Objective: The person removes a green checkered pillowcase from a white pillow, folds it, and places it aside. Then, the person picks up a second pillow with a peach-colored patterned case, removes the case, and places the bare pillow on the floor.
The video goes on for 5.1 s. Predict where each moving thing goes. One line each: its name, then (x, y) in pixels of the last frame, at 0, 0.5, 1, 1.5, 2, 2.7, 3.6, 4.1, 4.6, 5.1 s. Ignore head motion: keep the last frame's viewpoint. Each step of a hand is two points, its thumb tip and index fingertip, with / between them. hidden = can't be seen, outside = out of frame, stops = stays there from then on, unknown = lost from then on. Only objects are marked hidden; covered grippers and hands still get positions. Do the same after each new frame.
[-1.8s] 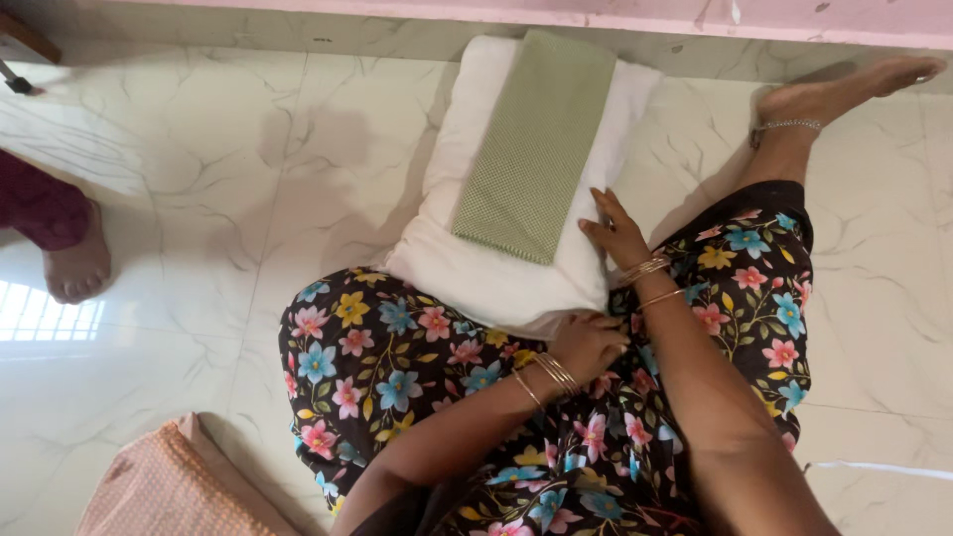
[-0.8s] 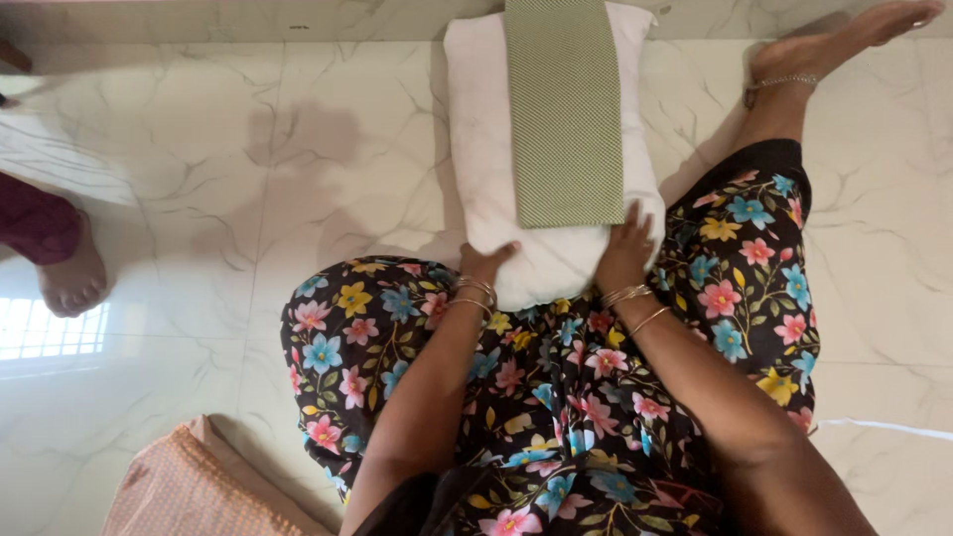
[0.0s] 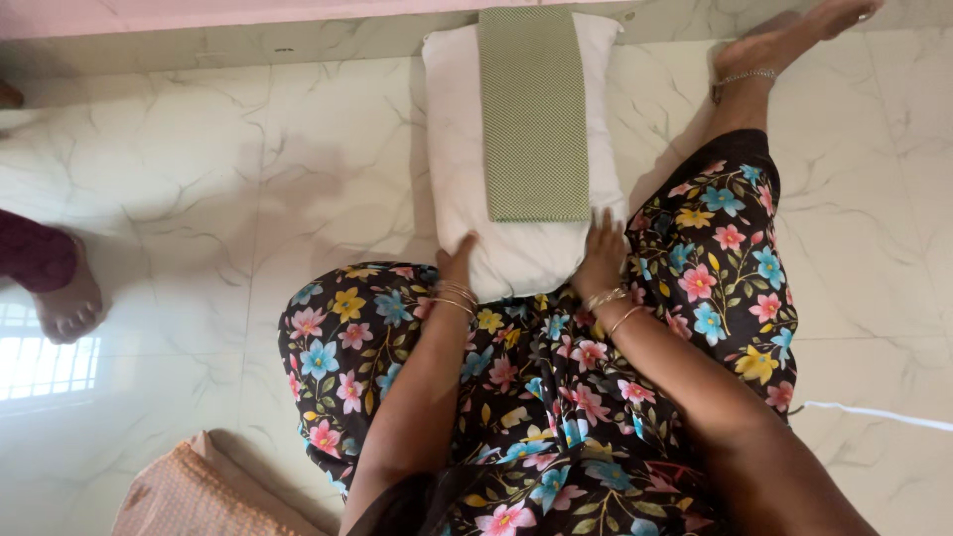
white pillow: (524, 156) (532, 153) (517, 148) (514, 152) (488, 177) (477, 163) (504, 136) stops
green checkered pillowcase: (535, 115) (545, 119) (526, 107) (530, 107) (454, 129) (453, 139) (488, 114) (485, 111) stops
left hand: (479, 236)/(458, 244) (483, 246)/(472, 237) (467, 246)/(462, 238) (463, 255)/(452, 242) (581, 333)/(577, 296) (403, 234)/(326, 193) (409, 236)/(383, 199) (426, 249)/(397, 195) (470, 247)/(476, 185) (445, 242)/(397, 190)
right hand: (578, 262)/(590, 211) (561, 266)/(541, 226) (521, 276)/(511, 231) (594, 234)/(583, 205) (651, 180)/(666, 154) (599, 229)/(607, 180) (618, 210)/(640, 159) (616, 212)/(623, 156) (552, 228)/(544, 172) (598, 205)/(624, 153)

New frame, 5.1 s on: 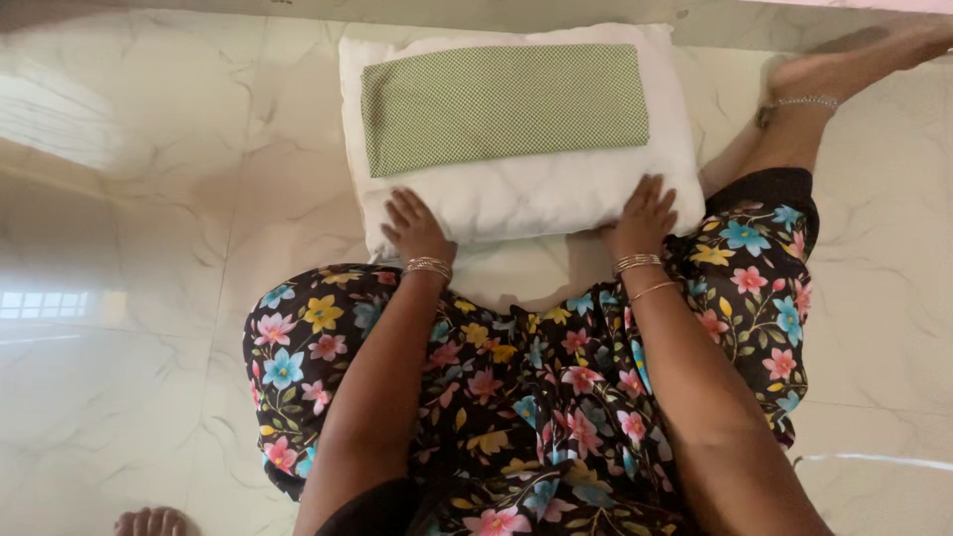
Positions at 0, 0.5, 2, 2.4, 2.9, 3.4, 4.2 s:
green checkered pillowcase: (505, 106) (511, 108) (500, 90) (503, 101) (496, 88) (499, 93) (491, 96)
left hand: (452, 239)/(409, 181) (453, 245)/(412, 188) (498, 229)/(464, 175) (450, 202)/(396, 195) (491, 221)/(448, 170) (478, 234)/(430, 183) (425, 231)/(400, 203)
right hand: (610, 220)/(643, 171) (629, 225)/(644, 178) (605, 217)/(593, 176) (612, 228)/(634, 188) (613, 215)/(605, 171) (613, 215)/(628, 168) (607, 227)/(635, 183)

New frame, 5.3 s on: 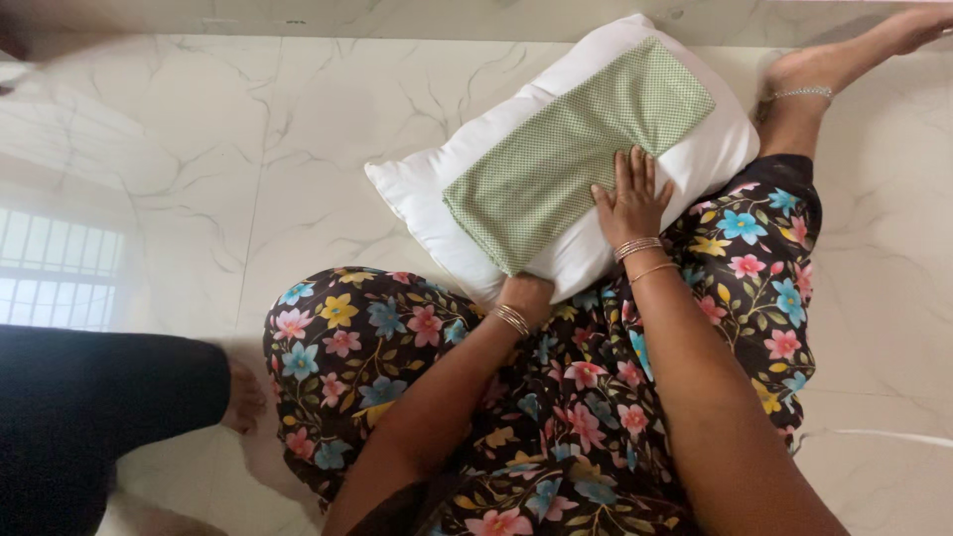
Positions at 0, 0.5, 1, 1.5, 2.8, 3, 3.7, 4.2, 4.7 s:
white pillow: (573, 167) (495, 158) (473, 179) stops
green checkered pillowcase: (578, 153) (486, 141) (474, 146) (462, 148) (471, 157) (472, 156) (468, 169) (493, 188) (472, 209)
left hand: (544, 299)/(540, 296) (397, 255)/(395, 245) (415, 192)/(389, 180) (446, 212)/(415, 156) (417, 213)/(391, 196) (380, 183)/(363, 179) (347, 200)/(350, 193) (352, 194)/(353, 183) (343, 203)/(348, 206)
right hand: (592, 187)/(618, 152) (516, 255)/(528, 217) (496, 216)/(492, 194) (519, 155)/(537, 117) (588, 264)/(606, 258) (616, 228)/(617, 235) (629, 206)/(624, 199) (665, 209)/(651, 211) (612, 201)/(598, 205)

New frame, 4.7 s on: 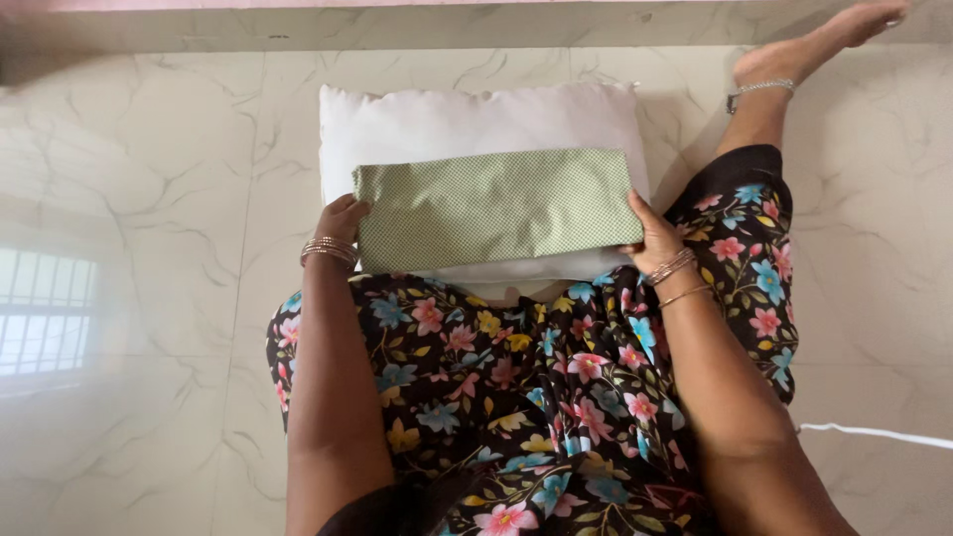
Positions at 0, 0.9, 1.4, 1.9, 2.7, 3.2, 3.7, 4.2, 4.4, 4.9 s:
white pillow: (482, 182) (482, 182) (482, 182) (492, 184) (496, 179) (501, 189) (895, 152) outside hidden hidden
green checkered pillowcase: (497, 207) (506, 153) (504, 159) (506, 162) (499, 152) (508, 149) (928, 95) hidden hidden hidden
left hand: (371, 200)/(375, 203) (379, 199)/(386, 185) (461, 213)/(431, 168) (433, 197)/(368, 179) (447, 200)/(380, 178) (451, 201)/(392, 183) (422, 182)/(378, 169) (259, 235)/(225, 239) (227, 321)/(178, 343) (243, 278)/(212, 279)
right hand: (638, 199)/(623, 203) (649, 190)/(659, 167) (597, 208)/(619, 180) (628, 203)/(655, 205) (621, 195)/(624, 189) (617, 200)/(607, 205) outside outside (948, 34)/(942, 38) (742, 178)/(760, 158)

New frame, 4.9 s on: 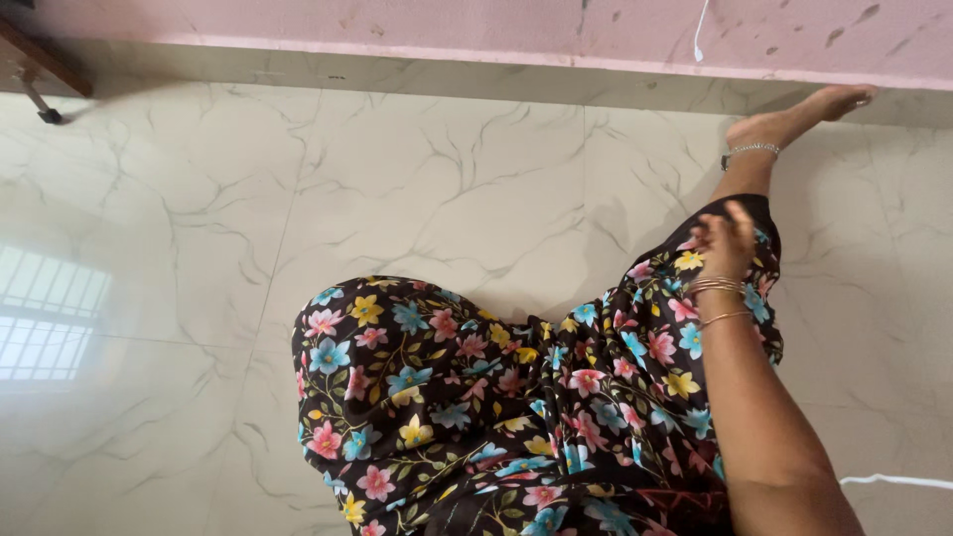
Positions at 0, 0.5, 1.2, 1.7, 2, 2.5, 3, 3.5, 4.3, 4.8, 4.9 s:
peach patterned pillowcase: hidden hidden (455, 201) (532, 222) (534, 222) (511, 201) (502, 202) (497, 183) (496, 192) stops
left hand: (259, 292)/(228, 292) (281, 276)/(266, 277) (407, 272)/(406, 270) (486, 305)/(481, 301) (479, 279)/(472, 278) (428, 229)/(430, 234) (507, 311)/(502, 302) (419, 229)/(420, 237) (490, 252)/(488, 242) (511, 294)/(505, 283) (508, 290)/(500, 277)
right hand: (720, 217)/(735, 201) (625, 261)/(623, 250) (606, 264)/(611, 253) (610, 257)/(638, 239) (622, 253)/(641, 242) (588, 285)/(606, 246) (603, 260)/(607, 260) (610, 254)/(610, 246) (581, 267)/(594, 256) (586, 260)/(583, 277) (586, 262)/(582, 277)

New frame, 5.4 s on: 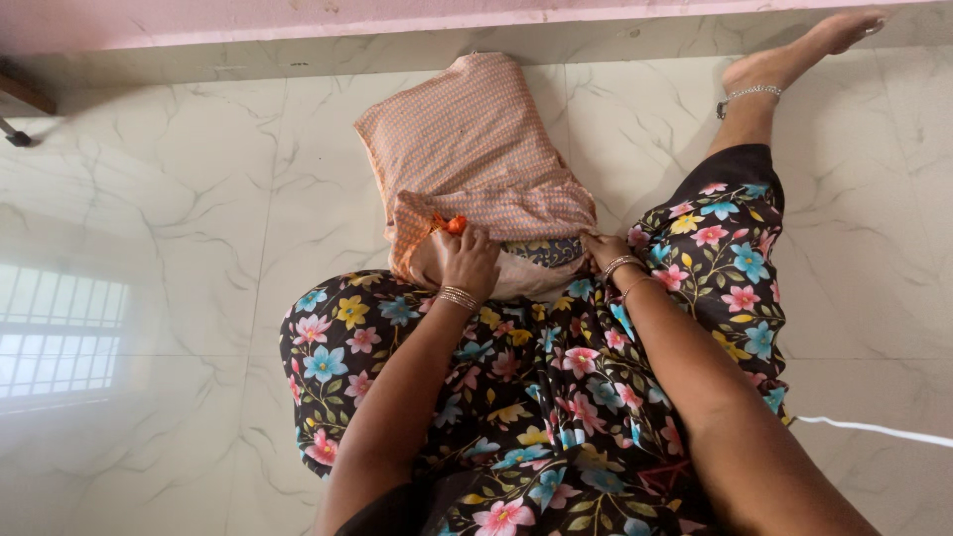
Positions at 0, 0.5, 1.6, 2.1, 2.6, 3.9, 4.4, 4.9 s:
peach patterned pillowcase: (475, 173) (473, 170) (528, 174) (532, 168) (534, 170) (583, 187) (570, 185) (554, 172)
blue and gold patterned pillow: (502, 211) (503, 206) (563, 213) (567, 212) (569, 219) (486, 249) (479, 239) (458, 217)
left hand: (494, 270)/(493, 245) (492, 267)/(496, 259) (529, 298)/(509, 292) (524, 306)/(517, 273) (558, 330)/(550, 317) (534, 280)/(523, 239) (505, 261)/(487, 222) (509, 265)/(510, 254)
right hand: (578, 233)/(580, 249) (590, 218)/(590, 230) (684, 187)/(682, 211) (686, 189)/(684, 213) (688, 192)/(687, 218) (525, 282)/(547, 298) (514, 268)/(522, 250) (525, 274)/(531, 271)

